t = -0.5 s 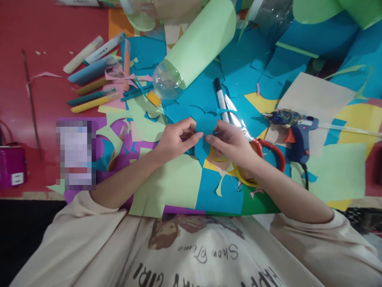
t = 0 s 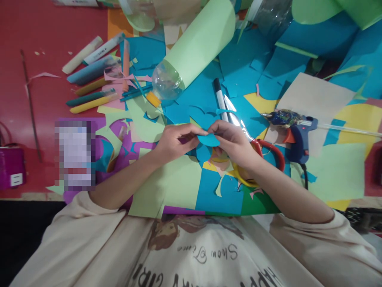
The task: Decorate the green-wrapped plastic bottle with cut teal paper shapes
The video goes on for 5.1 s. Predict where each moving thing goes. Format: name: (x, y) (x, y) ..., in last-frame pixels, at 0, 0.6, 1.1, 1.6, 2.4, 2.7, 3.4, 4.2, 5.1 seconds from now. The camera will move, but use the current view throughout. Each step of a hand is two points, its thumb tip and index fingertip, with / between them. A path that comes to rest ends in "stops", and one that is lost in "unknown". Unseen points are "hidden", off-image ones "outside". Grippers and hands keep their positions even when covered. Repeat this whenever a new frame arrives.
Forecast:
folded teal paper cutout with rounded ends: (206, 143) (205, 145) (203, 138) (204, 135) (204, 135) (204, 135) (204, 135) (206, 134) (205, 138)
left hand: (206, 142)/(206, 139) (200, 139)/(204, 139) (200, 138)/(206, 130) (203, 138)/(204, 135) (205, 138)/(203, 136) (204, 137)/(203, 138) (201, 136)/(200, 136) (200, 137)/(202, 137) (203, 141)/(203, 143)
right hand: (203, 137)/(209, 140) (208, 137)/(206, 139) (202, 136)/(209, 135) (205, 136)/(207, 137) (205, 135)/(206, 137) (206, 136)/(205, 139) (207, 134)/(205, 138) (211, 135)/(208, 140) (207, 140)/(205, 144)

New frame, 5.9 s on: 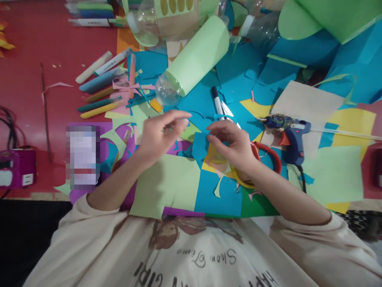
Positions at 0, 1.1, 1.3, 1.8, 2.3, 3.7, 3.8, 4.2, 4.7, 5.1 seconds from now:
green-wrapped plastic bottle with orange cap: (194, 61) (200, 78) (200, 82) (198, 100) (199, 119) (199, 120) (199, 120) (203, 128) stops
folded teal paper cutout with rounded ends: (204, 140) (209, 140) (215, 144) (224, 143) stops
blue hot glue gun: (293, 131) (293, 131) (293, 131) (293, 131) (293, 131) hidden hidden (305, 85) (263, 82) (260, 85)
left hand: (187, 121)/(190, 120) (193, 144)/(195, 136) (195, 145)/(198, 137) (189, 134)/(193, 121) (196, 157)/(209, 131) (197, 160)/(211, 133) (197, 160)/(211, 133) (200, 166)/(213, 141) (201, 168)/(212, 142) (200, 169)/(212, 143)
right hand: (207, 137)/(204, 133) (209, 139)/(205, 139) (203, 144)/(205, 144) (207, 164)/(206, 166) (208, 182)/(206, 185) unknown

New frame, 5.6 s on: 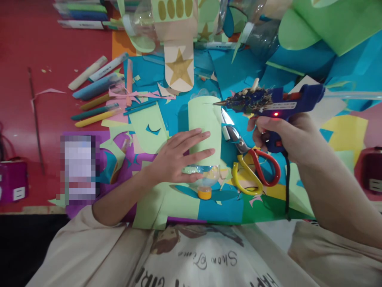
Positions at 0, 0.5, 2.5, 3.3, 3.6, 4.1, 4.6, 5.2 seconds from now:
folded teal paper cutout with rounded ends: (228, 155) (228, 155) (228, 155) (224, 153) (225, 152) (245, 145) (272, 138) (263, 107)
blue hot glue gun: (277, 105) (280, 107) (319, 136) (304, 142) stops
left hand: (204, 181)/(213, 152) (203, 181)/(213, 152) (200, 175)/(213, 148) (196, 172)/(209, 145) (196, 173)/(209, 145) (196, 176)/(209, 144) (195, 167)/(217, 142) (195, 165)/(216, 143)
right hand: (254, 123)/(264, 132) (255, 123)/(256, 130) (303, 142)/(313, 150) (214, 153)/(216, 153) (219, 150)/(219, 156) (256, 137)/(252, 138) (264, 136)/(264, 145) (247, 110)/(255, 97)

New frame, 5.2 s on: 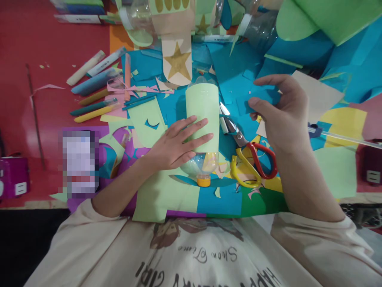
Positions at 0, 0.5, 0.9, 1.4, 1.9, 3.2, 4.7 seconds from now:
folded teal paper cutout with rounded ends: (260, 97) (241, 80) (229, 74) (223, 81) (221, 82) (218, 84) (208, 87)
right hand: (244, 102)/(253, 89) (232, 77)/(237, 75) (226, 68)/(231, 66) (221, 78)/(225, 76) (219, 82)/(227, 78) (226, 86)/(228, 75) (227, 72)/(216, 68)

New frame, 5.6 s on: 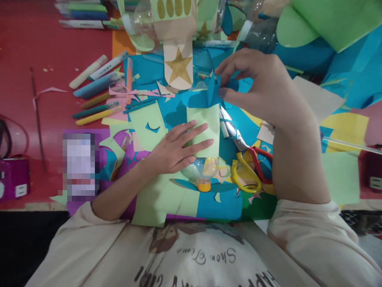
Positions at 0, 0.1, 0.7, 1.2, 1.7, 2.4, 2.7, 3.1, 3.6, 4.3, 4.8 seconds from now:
left hand: (193, 162)/(214, 141) (193, 162)/(215, 141) (196, 164)/(214, 135) (196, 134)/(208, 105) (196, 134)/(210, 104) (198, 133)/(207, 103) (198, 133)/(205, 101) (198, 134)/(206, 105) (196, 132)/(202, 103) (194, 132)/(205, 104) (195, 134)/(204, 109)
right hand: (223, 94)/(226, 91) (219, 101)/(222, 100) (211, 118)/(206, 100) (210, 118)/(208, 102) (211, 120)/(207, 107) (210, 121)/(207, 106) (209, 121)/(206, 106) (210, 120)/(205, 104) (205, 126)/(204, 107) (206, 125)/(200, 103) (207, 124)/(203, 103)

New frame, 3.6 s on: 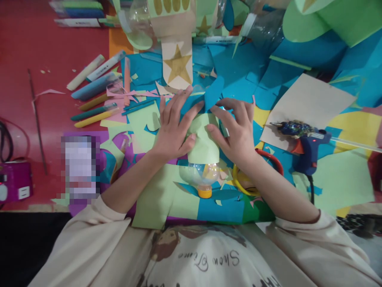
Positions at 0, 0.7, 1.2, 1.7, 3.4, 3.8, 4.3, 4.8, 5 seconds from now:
green-wrapped plastic bottle with orange cap: (204, 138) (203, 137) (203, 137) (196, 137) (208, 142) (202, 143) (198, 143) stops
folded teal paper cutout with rounded ends: (208, 99) (206, 98) (208, 98) (189, 101) (179, 132) (174, 135) (170, 137) stops
left hand: (195, 135)/(202, 104) (194, 134)/(204, 106) (195, 137)/(204, 111) (185, 123)/(184, 97) (151, 129)/(163, 109) (161, 132)/(170, 113) (158, 127)/(167, 118) stops
right hand: (206, 128)/(204, 109) (206, 127)/(200, 104) (207, 127)/(203, 104) (212, 127)/(204, 101) (223, 164)/(225, 132) (217, 163)/(218, 134) (207, 165)/(211, 133) (190, 150)/(196, 127) (192, 147)/(195, 131)

